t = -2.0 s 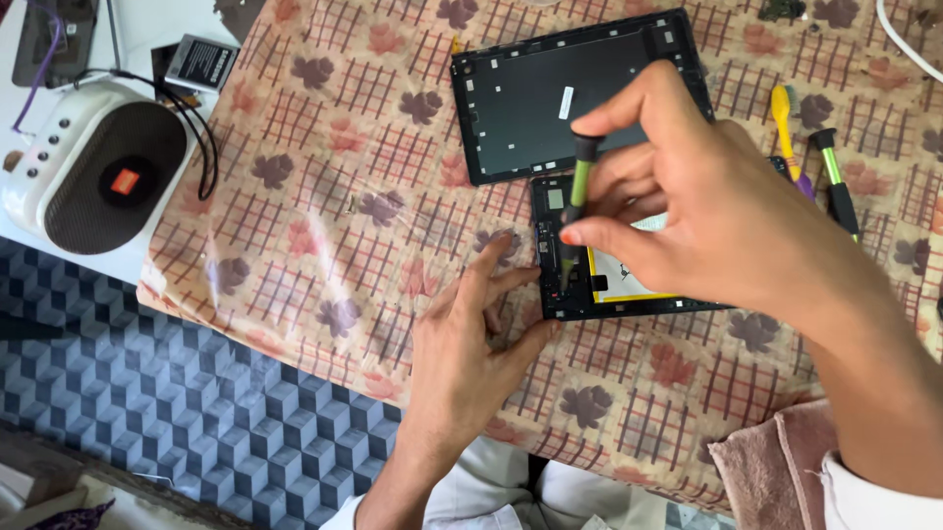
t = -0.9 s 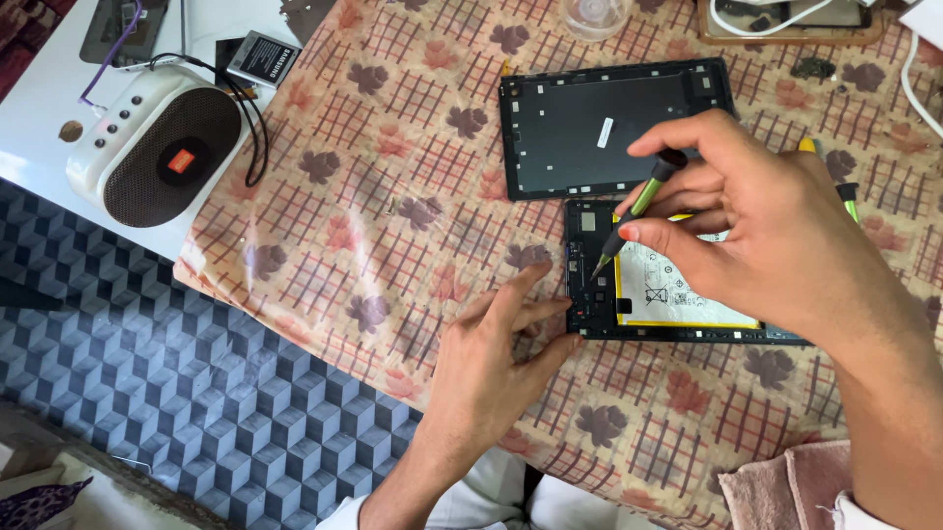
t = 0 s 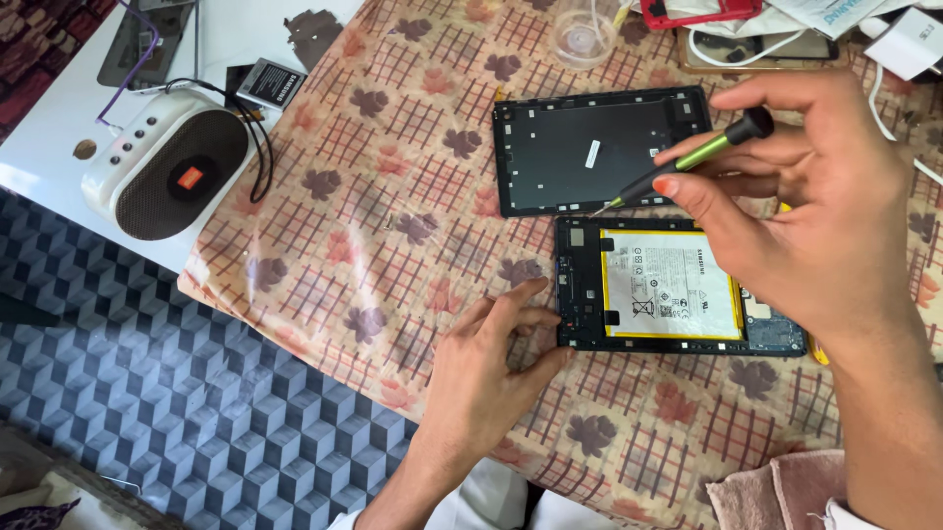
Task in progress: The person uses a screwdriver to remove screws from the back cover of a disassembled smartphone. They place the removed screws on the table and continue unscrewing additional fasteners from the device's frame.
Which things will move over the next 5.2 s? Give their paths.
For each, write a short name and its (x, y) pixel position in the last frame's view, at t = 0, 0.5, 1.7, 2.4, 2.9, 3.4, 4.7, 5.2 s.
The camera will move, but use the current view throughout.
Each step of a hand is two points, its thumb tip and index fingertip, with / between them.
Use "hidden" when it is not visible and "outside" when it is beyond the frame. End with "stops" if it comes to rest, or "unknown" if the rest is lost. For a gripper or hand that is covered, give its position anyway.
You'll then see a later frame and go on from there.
green and black precision screwdriver: (682, 163) (687, 157) (831, 98) (693, 200) (722, 155) (721, 149) (665, 180) (663, 183)
left hand: (565, 356)/(540, 282) (563, 359)/(542, 284) (579, 374)/(566, 324) (575, 372)/(564, 331) (577, 371)/(566, 330) (577, 374)/(565, 333) (586, 377)/(543, 276) (585, 375)/(541, 273)
right hand: (681, 174)/(731, 105) (684, 160)/(768, 92) (789, 97)/(800, 95) (667, 216)/(672, 199) (690, 195)/(684, 150) (681, 166)/(718, 134) (632, 195)/(666, 157) (626, 197)/(660, 161)

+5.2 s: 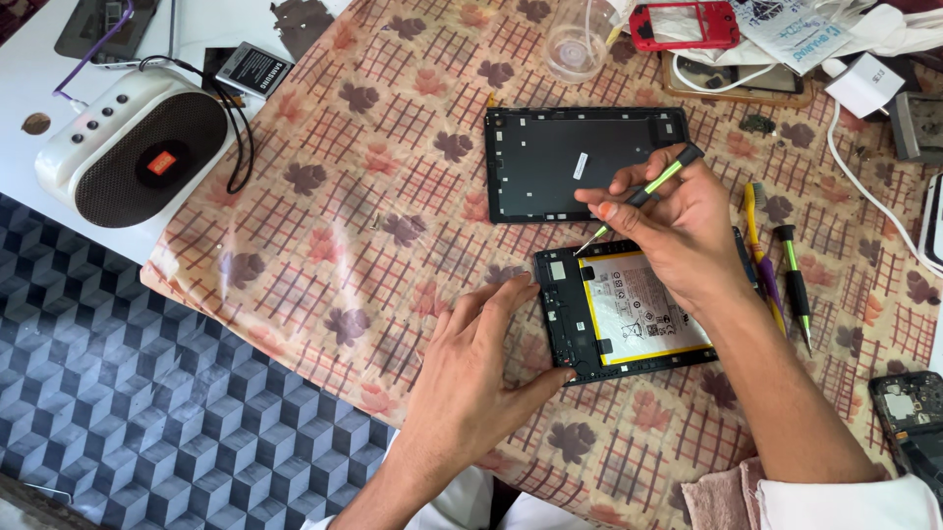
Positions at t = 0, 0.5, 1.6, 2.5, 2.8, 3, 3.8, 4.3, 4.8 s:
green and black precision screwdriver: (641, 197) (645, 196) (631, 210) (583, 271) (589, 244) (636, 191) (616, 201) stops
left hand: (562, 381)/(522, 279) (557, 339)/(526, 263) (553, 316)/(550, 305) (530, 307)/(533, 299) (540, 313)/(532, 277) (550, 322)/(513, 244) (543, 310)/(523, 260) (543, 310)/(526, 265) (547, 317)/(532, 276)
right hand: (606, 208)/(639, 176) (614, 211)/(650, 177) (597, 243)/(671, 122) (554, 307)/(626, 211) (568, 280)/(631, 175) (609, 232)/(668, 122) (606, 229)/(642, 136) (603, 227)/(622, 142) (593, 226)/(631, 151)

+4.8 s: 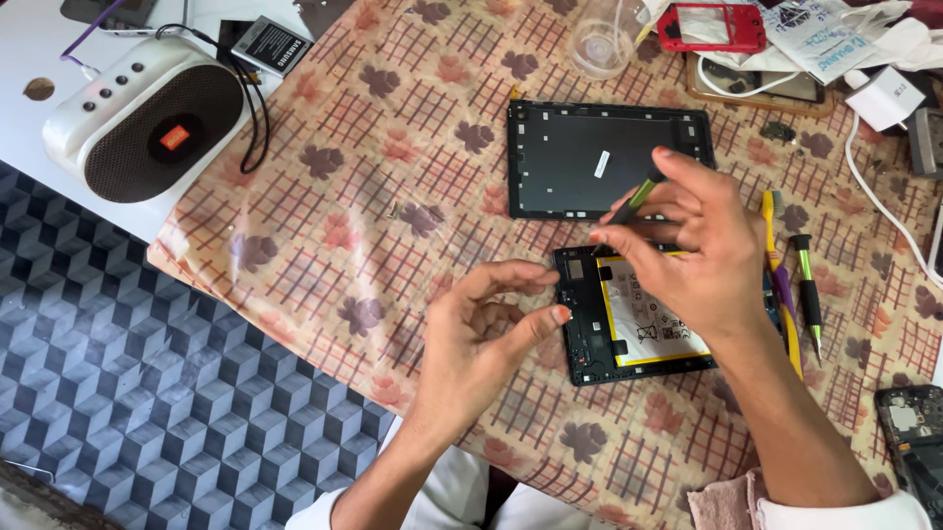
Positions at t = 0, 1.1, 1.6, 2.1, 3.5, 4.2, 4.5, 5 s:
green and black precision screwdriver: (629, 208) (632, 216) (649, 212) (662, 221) (637, 206) (622, 211) (605, 227) (655, 214)
left hand: (558, 315)/(543, 272) (584, 357)/(538, 258) (573, 401)/(515, 314) (566, 494)/(522, 456) (514, 311)/(481, 238) (506, 306)/(471, 226) (515, 308)/(478, 227) (528, 314)/(490, 230)
right hand: (607, 226)/(653, 152) (612, 245)/(668, 183) (624, 245)/(698, 179) (640, 249)/(718, 182) (601, 231)/(677, 168) (588, 236)/(662, 178) (581, 248)/(657, 187) (636, 232)/(715, 165)

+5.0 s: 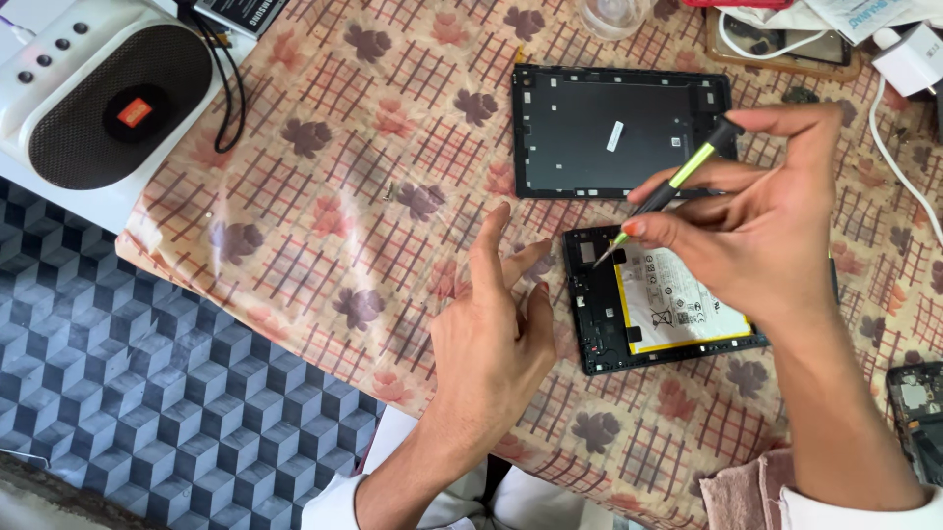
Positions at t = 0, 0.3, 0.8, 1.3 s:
green and black precision screwdriver: (667, 190) (659, 197) (642, 219) (638, 221)
left hand: (533, 297)/(492, 209) (543, 301)/(505, 214) (547, 305)/(508, 216) (551, 304)/(511, 215)
right hand: (646, 209)/(734, 137) (649, 218)/(715, 132) (642, 245)/(685, 148) (636, 247)/(677, 153)

